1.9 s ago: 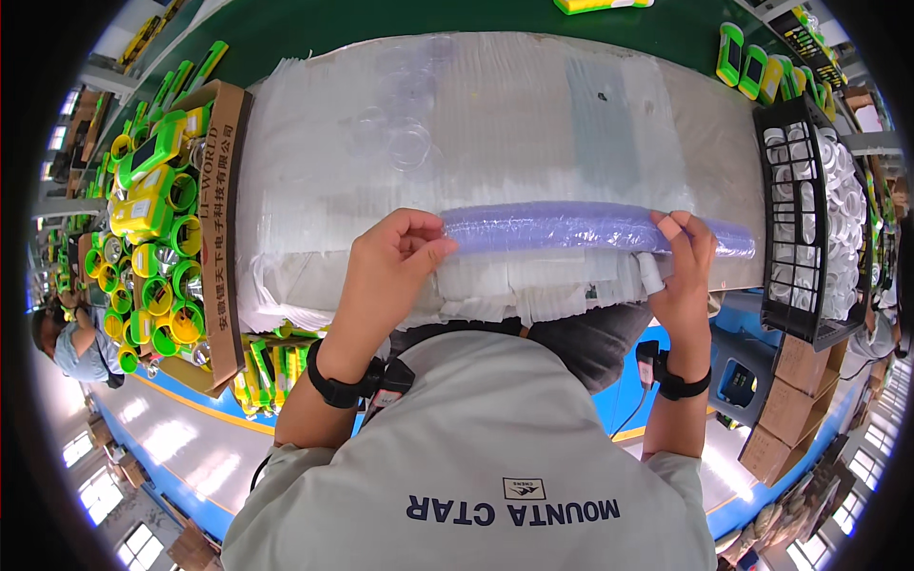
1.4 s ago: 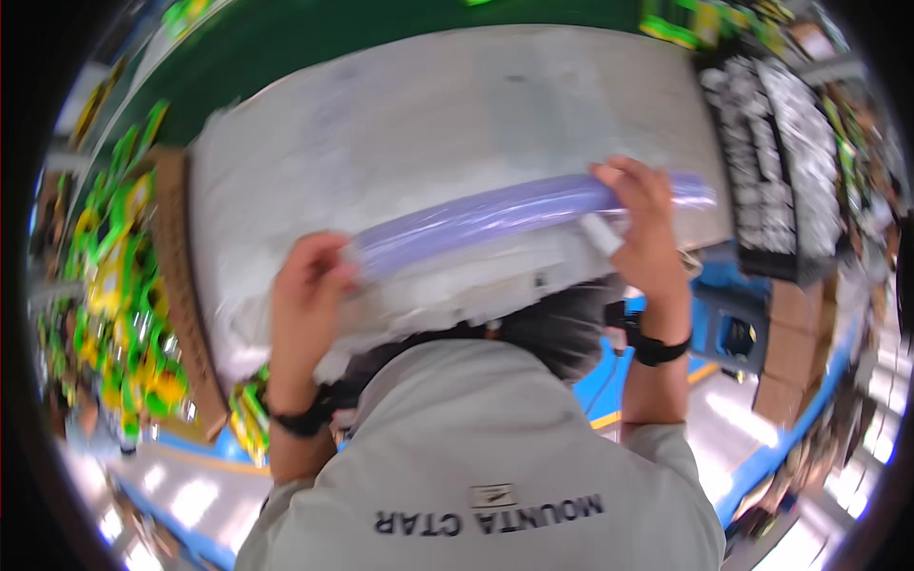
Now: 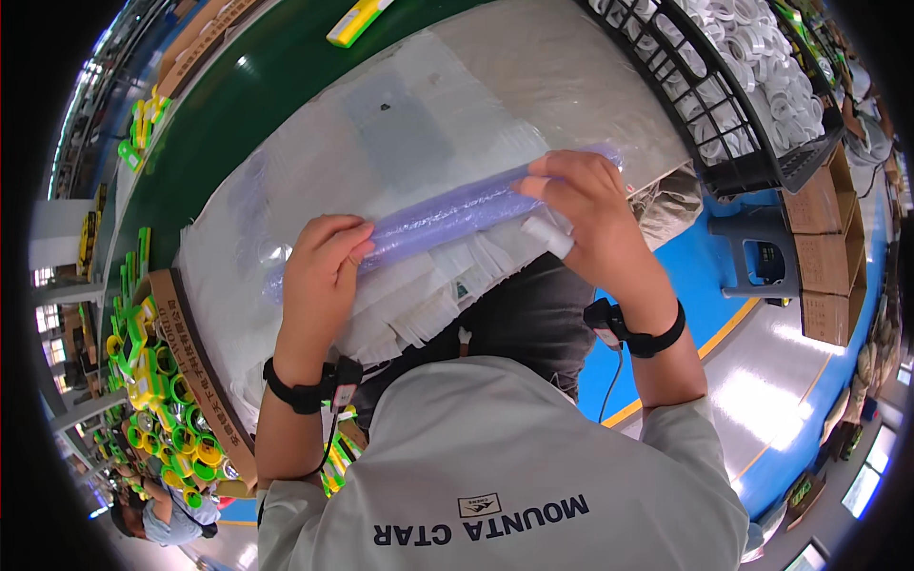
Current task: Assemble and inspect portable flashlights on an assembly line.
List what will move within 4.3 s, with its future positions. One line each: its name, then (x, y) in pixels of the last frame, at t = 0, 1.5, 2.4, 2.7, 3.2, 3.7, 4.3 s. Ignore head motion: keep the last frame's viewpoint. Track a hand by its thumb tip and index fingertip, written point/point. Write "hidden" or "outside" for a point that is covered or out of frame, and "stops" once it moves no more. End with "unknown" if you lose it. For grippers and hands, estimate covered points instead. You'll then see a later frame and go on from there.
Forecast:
long purple-tinted stack of clear lenses: (450, 214) (404, 175) (404, 200) (404, 203) (364, 220) (355, 235) (376, 235)
clear plastic wrapping film: (450, 214) (404, 175) (404, 200) (404, 203) (364, 220) (355, 235) (376, 235)
left hand: (371, 247)/(368, 222) (255, 258)/(231, 242) (355, 242)/(347, 225) (356, 235)/(348, 231) (345, 213)/(338, 214) (329, 218)/(320, 206) (294, 315)/(278, 291)
right hand: (562, 209)/(538, 182) (601, 136)/(603, 103) (452, 205)/(424, 196) (471, 218)/(438, 207) (401, 213)/(373, 202) (390, 221)/(360, 207) (406, 243)/(385, 231)

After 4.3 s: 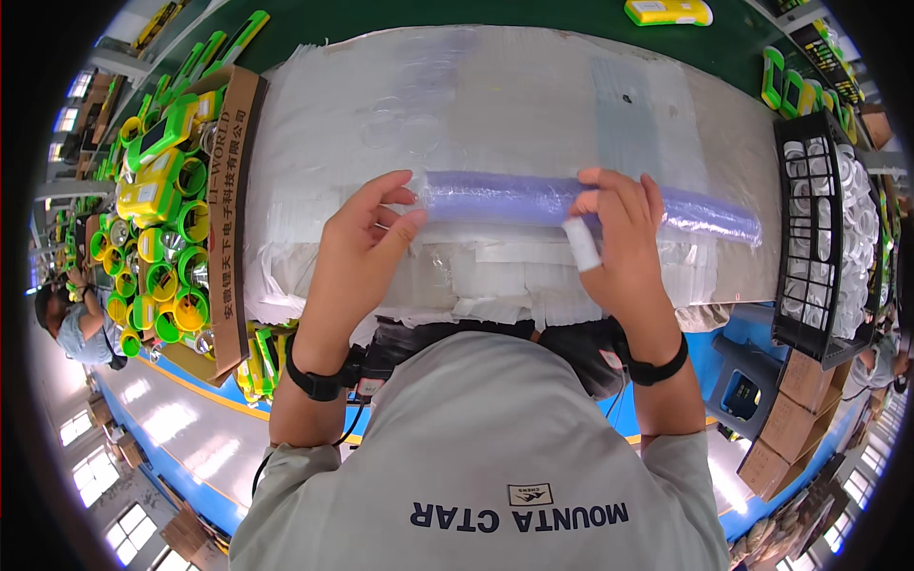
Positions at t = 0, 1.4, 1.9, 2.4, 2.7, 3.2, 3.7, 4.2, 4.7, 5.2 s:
long purple-tinted stack of clear lenses: (571, 201) (577, 209) (583, 196) (604, 205) (600, 211) (602, 204) (609, 204) (567, 229) (526, 234) (635, 225)
clear plastic wrapping film: (571, 201) (577, 209) (583, 196) (604, 205) (600, 211) (602, 204) (609, 204) (567, 229) (526, 234) (635, 225)
left hand: (416, 216)/(407, 178) (437, 219)/(434, 222) (435, 245)/(438, 220) (463, 257)/(447, 222) (479, 278)/(461, 241) (429, 227)/(433, 235) (430, 226)/(427, 231) (438, 240)/(414, 178) (417, 246)/(438, 237) (443, 234)/(448, 233)
right hand: (580, 224)/(580, 204) (589, 232)/(598, 201) (601, 218)/(603, 186) (614, 223)/(618, 191) (614, 231)/(617, 201) (611, 224)/(621, 195) (610, 224)/(617, 189) (482, 215)/(467, 211) (474, 195)/(479, 191) (482, 228)/(467, 221)

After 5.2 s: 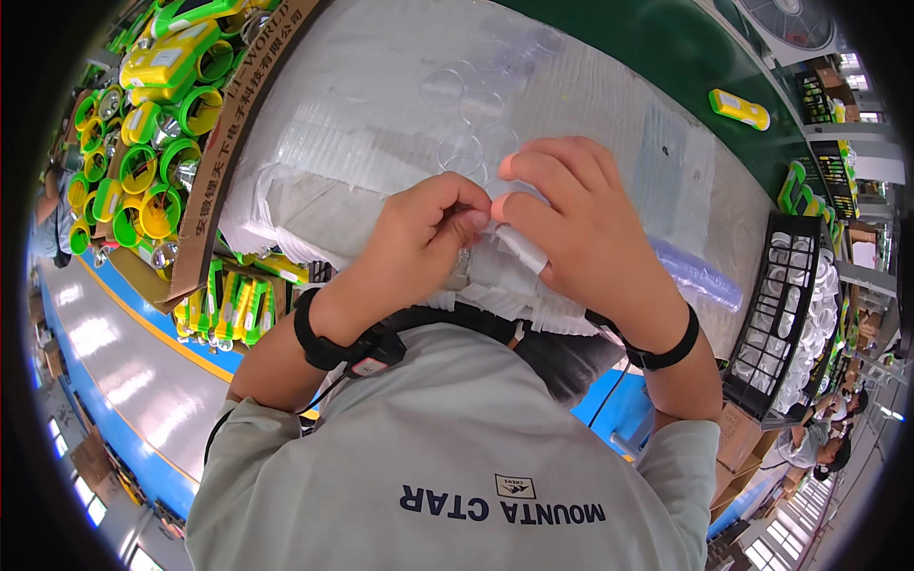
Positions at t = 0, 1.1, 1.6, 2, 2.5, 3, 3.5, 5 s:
long purple-tinted stack of clear lenses: (664, 260) (678, 251) (699, 258) (653, 240) (686, 250) (667, 240) (659, 235) (684, 241)
clear plastic wrapping film: (664, 260) (678, 251) (699, 258) (653, 240) (686, 250) (667, 240) (659, 235) (495, 222)
left hand: (477, 212)/(483, 212) (473, 177)/(477, 184) (477, 187)/(480, 191) (469, 176)/(465, 155) (478, 178)/(475, 135) (471, 236)/(489, 214) (473, 201)/(471, 191) (433, 208)/(447, 202)
right hand: (524, 219)/(520, 207) (513, 204)/(496, 202) (544, 238)/(520, 230) (513, 222)/(483, 209) (527, 218)/(513, 210) (528, 224)/(527, 213) (513, 227)/(494, 209) (569, 237)/(542, 220)

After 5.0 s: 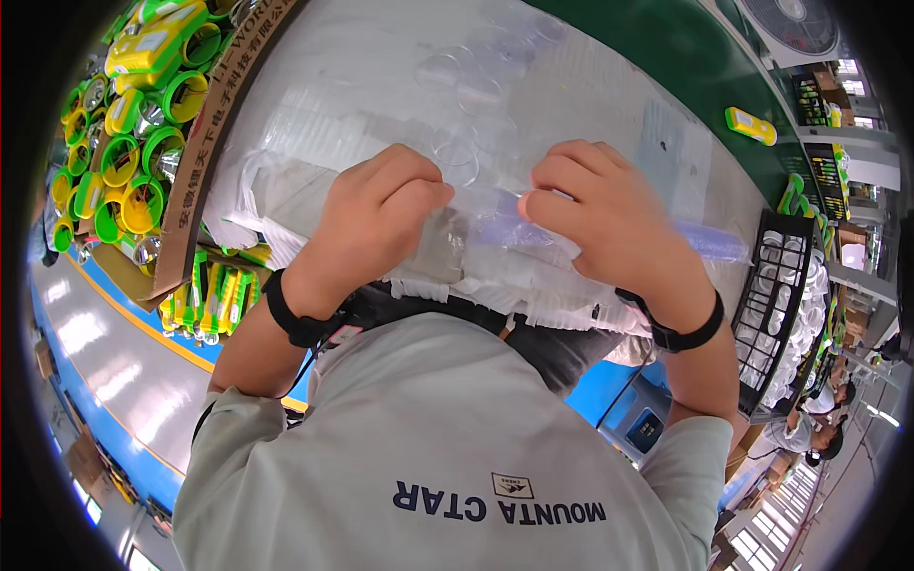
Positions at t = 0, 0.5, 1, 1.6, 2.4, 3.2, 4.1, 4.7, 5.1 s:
long purple-tinted stack of clear lenses: (685, 240) (631, 213) (694, 240) (684, 249) (660, 222) (632, 234) (701, 268) (645, 230) (644, 232)
clear plastic wrapping film: (493, 214) (631, 213) (536, 190) (684, 249) (562, 203) (625, 229) (617, 205) (650, 225) (649, 226)
left hand: (427, 199)/(444, 192) (448, 178)/(455, 168) (498, 218)/(527, 161) (521, 193)/(529, 165) (513, 179)/(518, 171) (557, 218)/(606, 190) (584, 190)/(590, 184) (585, 172)/(590, 168) (581, 166)/(585, 162)
right hand: (568, 231)/(542, 214) (542, 232)/(559, 214) (570, 200)/(581, 205) (556, 182)/(561, 179) (585, 234)/(589, 217) (648, 174)/(650, 157) (655, 202)/(670, 182) (681, 272)/(689, 252) (691, 272)/(694, 255)

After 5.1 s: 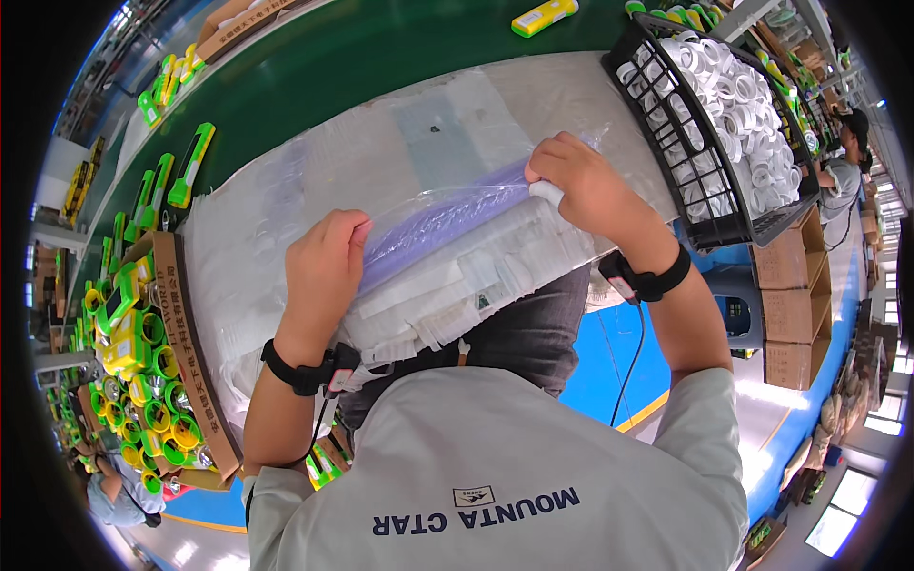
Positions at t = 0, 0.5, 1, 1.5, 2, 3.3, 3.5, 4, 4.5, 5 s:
long purple-tinted stack of clear lenses: (460, 211) (447, 234) (402, 240) (391, 234) (322, 262) (400, 263) (383, 256) (355, 296) (391, 243) (428, 208)
clear plastic wrapping film: (460, 203) (443, 201) (408, 195) (380, 184) (306, 221) (287, 233) (277, 232) (280, 206) (398, 231) (441, 212)
left hand: (364, 225)/(360, 222) (352, 223)/(346, 219) (313, 206)/(306, 198) (311, 182)/(305, 156) (295, 137)/(294, 134) (224, 157)/(222, 162) (220, 158)/(219, 164) (210, 223)/(214, 213) (351, 358)/(317, 296) (336, 326)/(309, 276)
right hand: (556, 186)/(537, 175) (533, 144)/(530, 126) (509, 130)/(509, 120) (504, 107)/(507, 104) (373, 238)/(331, 223) (346, 398)/(340, 398) (329, 381)/(329, 379) (311, 310)/(299, 312) (415, 136)/(383, 106) (549, 145)/(533, 124)

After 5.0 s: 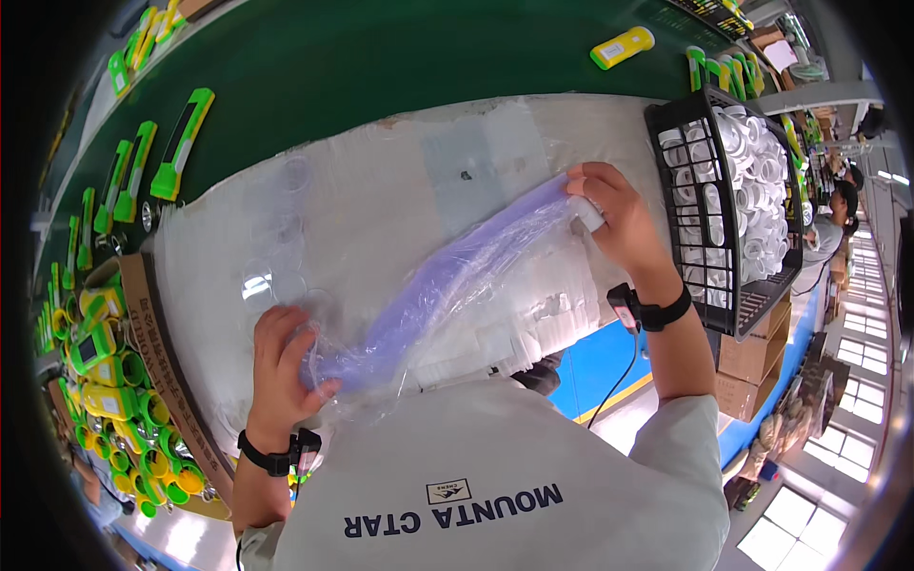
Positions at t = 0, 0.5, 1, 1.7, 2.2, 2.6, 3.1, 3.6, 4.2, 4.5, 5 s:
long purple-tinted stack of clear lenses: (450, 271) (451, 262) (468, 251) (473, 250) (571, 203) (578, 231) (476, 244) (425, 283) (448, 299) (437, 343) (431, 339)
clear plastic wrapping film: (464, 278) (461, 268) (480, 263) (489, 245) (576, 204) (592, 223) (497, 251) (442, 275) (450, 213) (448, 222) (430, 188)
left hand: (344, 383)/(311, 328) (335, 367)/(304, 317) (287, 301)/(285, 278) (566, 302)/(581, 281) (538, 243)/(564, 188) (542, 255)/(579, 207) (446, 296)/(445, 237) (370, 354)/(366, 322) (308, 211)/(309, 200) (278, 165)/(283, 151) (241, 118)/(259, 104)
right hand: (580, 208)/(571, 187) (596, 159)/(587, 142) (622, 189)/(621, 148) (617, 207)/(607, 191) (606, 226)/(603, 206) (640, 202)/(626, 184) (635, 204)/(595, 152) (588, 200)/(595, 192) (644, 135)/(638, 126) (651, 135)/(648, 121) (656, 104)/(655, 102)

